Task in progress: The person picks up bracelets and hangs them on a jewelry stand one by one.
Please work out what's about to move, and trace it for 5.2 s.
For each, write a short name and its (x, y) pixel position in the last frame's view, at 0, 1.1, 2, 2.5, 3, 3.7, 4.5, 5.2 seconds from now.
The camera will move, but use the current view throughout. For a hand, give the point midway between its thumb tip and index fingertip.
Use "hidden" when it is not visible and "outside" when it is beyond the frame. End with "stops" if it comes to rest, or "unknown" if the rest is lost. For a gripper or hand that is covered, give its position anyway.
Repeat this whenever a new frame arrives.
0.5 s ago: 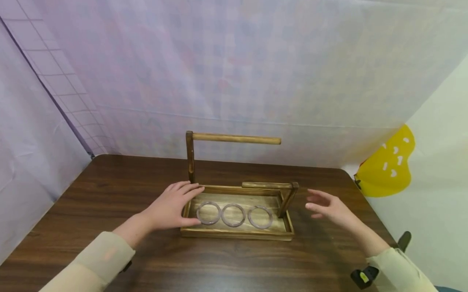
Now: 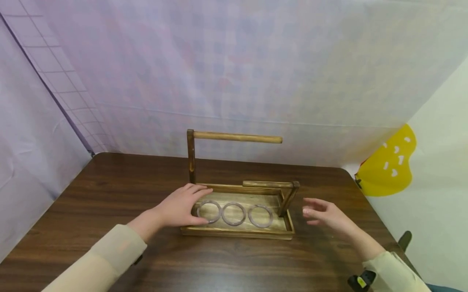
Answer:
pale purple translucent bangle: (209, 212) (209, 212) (209, 212) (211, 212) (211, 209) (212, 201) (214, 196) (218, 193)
left hand: (218, 203) (226, 207) (224, 208) (222, 211) (221, 205) (223, 200) (226, 196) (229, 193)
right hand: (308, 203) (297, 214) (294, 220) stops

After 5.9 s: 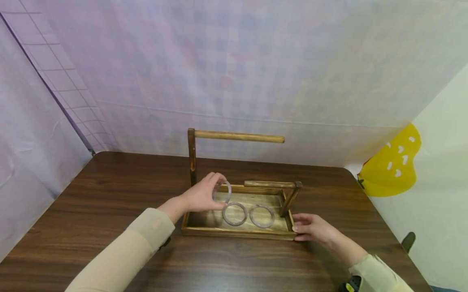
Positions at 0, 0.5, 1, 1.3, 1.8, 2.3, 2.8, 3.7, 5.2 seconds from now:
pale purple translucent bangle: (222, 192) (224, 190) (226, 190) (227, 188) (231, 186) (236, 186) (241, 185) (247, 183) (263, 182)
left hand: (233, 193) (236, 192) (236, 189) (237, 187) (240, 186) (245, 185) (249, 185) (256, 182) (270, 181)

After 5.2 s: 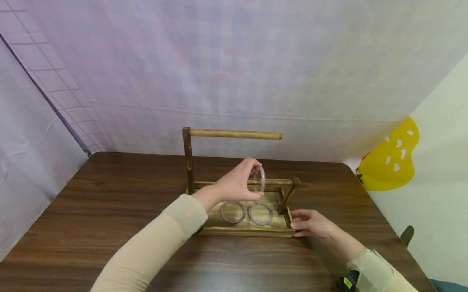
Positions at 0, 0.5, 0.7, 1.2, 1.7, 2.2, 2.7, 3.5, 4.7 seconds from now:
pale purple translucent bangle: (260, 180) (263, 179) (265, 181) (266, 181) (268, 180) (274, 180) (279, 182) (281, 187) (279, 189)
left hand: (268, 178) (271, 179) (273, 180) (274, 181) (276, 179) (281, 180) (286, 181) (287, 184) (254, 182)

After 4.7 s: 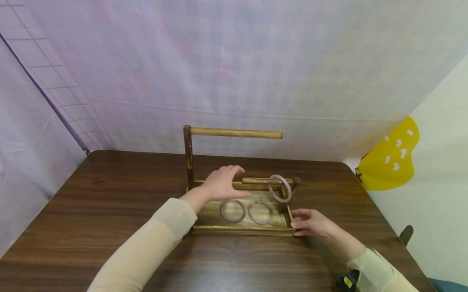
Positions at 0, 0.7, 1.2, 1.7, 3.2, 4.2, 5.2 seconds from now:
pale purple translucent bangle: (233, 211) (233, 211) (233, 211) (233, 213) (231, 186) (236, 180) (251, 181)
left hand: (254, 182) (248, 200) (247, 207) (242, 211) (240, 185) (245, 180) (259, 181)

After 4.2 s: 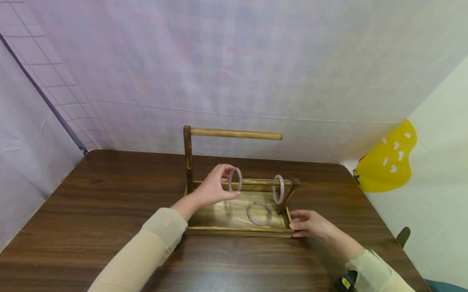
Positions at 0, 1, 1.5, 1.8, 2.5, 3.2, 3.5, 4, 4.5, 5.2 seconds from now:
pale purple translucent bangle: (235, 181) (250, 182) (254, 183) (257, 184) (259, 185) (263, 186) stops
left hand: (244, 181) (258, 181) (263, 182) (265, 182) (267, 182) (270, 185) (270, 184) (267, 183) (263, 186) (262, 198)

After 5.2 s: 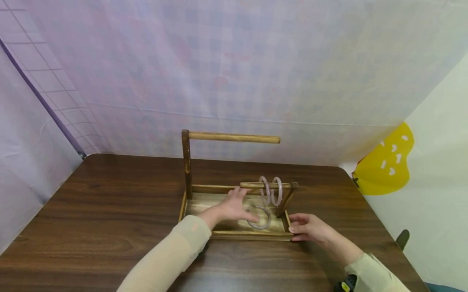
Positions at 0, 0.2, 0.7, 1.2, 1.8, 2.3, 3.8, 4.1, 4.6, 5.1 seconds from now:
pale purple translucent bangle: (258, 217) (258, 217) (258, 217) (259, 218) (258, 217) (255, 213) (234, 200) (231, 197) (231, 193) (229, 188)
left hand: (261, 201) (265, 204) (268, 210) (269, 211) (269, 212) (266, 214) (246, 198) (243, 194) (241, 190) (239, 185)

